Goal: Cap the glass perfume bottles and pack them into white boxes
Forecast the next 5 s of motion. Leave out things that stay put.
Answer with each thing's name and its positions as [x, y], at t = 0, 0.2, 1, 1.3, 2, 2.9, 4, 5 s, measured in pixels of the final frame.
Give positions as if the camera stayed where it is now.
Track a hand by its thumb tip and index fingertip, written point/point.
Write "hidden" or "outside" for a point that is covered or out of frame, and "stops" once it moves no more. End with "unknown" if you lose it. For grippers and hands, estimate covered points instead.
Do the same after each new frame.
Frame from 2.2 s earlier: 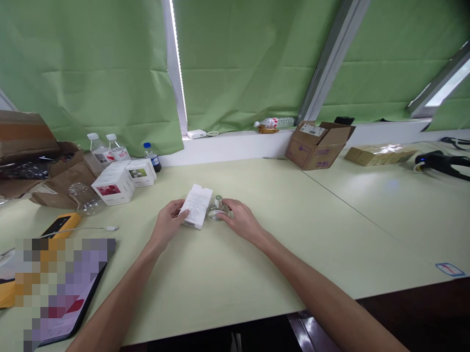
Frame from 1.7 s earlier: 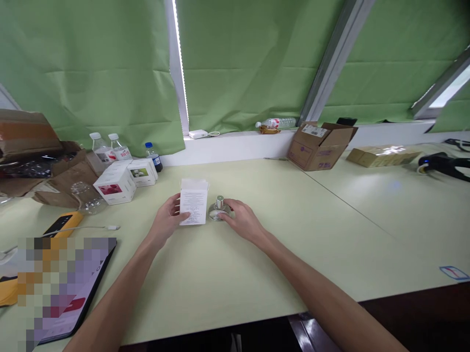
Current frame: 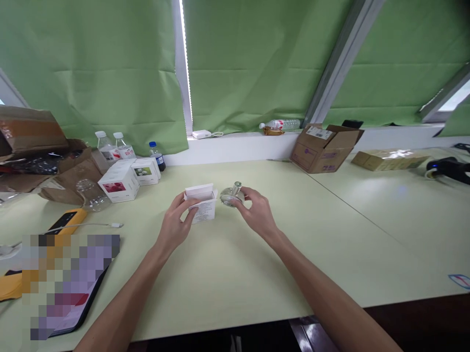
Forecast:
white perfume box with printed text: [202, 204] [204, 203] [211, 209] [212, 210] [212, 213] [213, 213] [212, 210] [211, 204]
round glass perfume bottle with silver cap: [232, 196] [233, 191] [219, 201] [220, 201] [215, 211] [215, 213] [211, 210] hidden
left hand: [196, 209]/[201, 204] [198, 210]/[204, 205] [204, 217]/[215, 212] [205, 217]/[207, 205] [201, 220]/[207, 205] [200, 222]/[209, 206] [202, 219]/[207, 202] [203, 211]/[195, 192]
right hand: [235, 200]/[236, 191] [237, 198]/[239, 189] [228, 210]/[226, 195] [229, 208]/[227, 194] [224, 218]/[216, 205] [221, 223]/[216, 214] [225, 216]/[217, 205] [223, 210]/[226, 190]

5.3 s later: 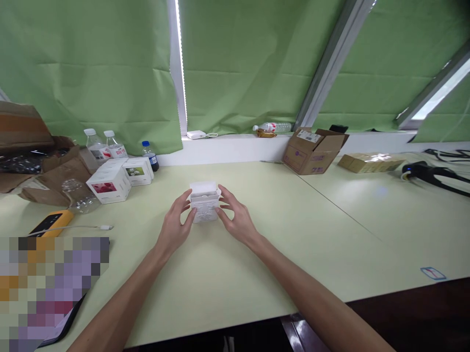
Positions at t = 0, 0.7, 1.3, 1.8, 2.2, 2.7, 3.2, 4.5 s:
right hand: [219, 210]/[220, 187] [222, 208]/[218, 196] [222, 208]/[220, 190] [219, 211]/[218, 189] [215, 213]/[216, 191] [217, 211]/[214, 194] [220, 204]/[212, 196] [216, 207]/[213, 192]

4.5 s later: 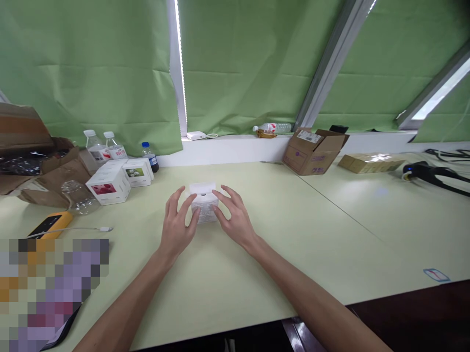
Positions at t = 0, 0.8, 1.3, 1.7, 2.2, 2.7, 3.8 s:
left hand: [198, 212]/[197, 197] [181, 200]/[194, 195] [193, 203]/[200, 198] [196, 204]/[201, 200] [196, 198]/[201, 199] [195, 199]/[200, 194] [204, 209]/[205, 198]
right hand: [217, 208]/[213, 193] [228, 196]/[216, 192] [229, 194]/[214, 197] [219, 199]/[212, 198] [215, 196]/[213, 201] [216, 194]/[210, 195] [214, 203]/[208, 195]

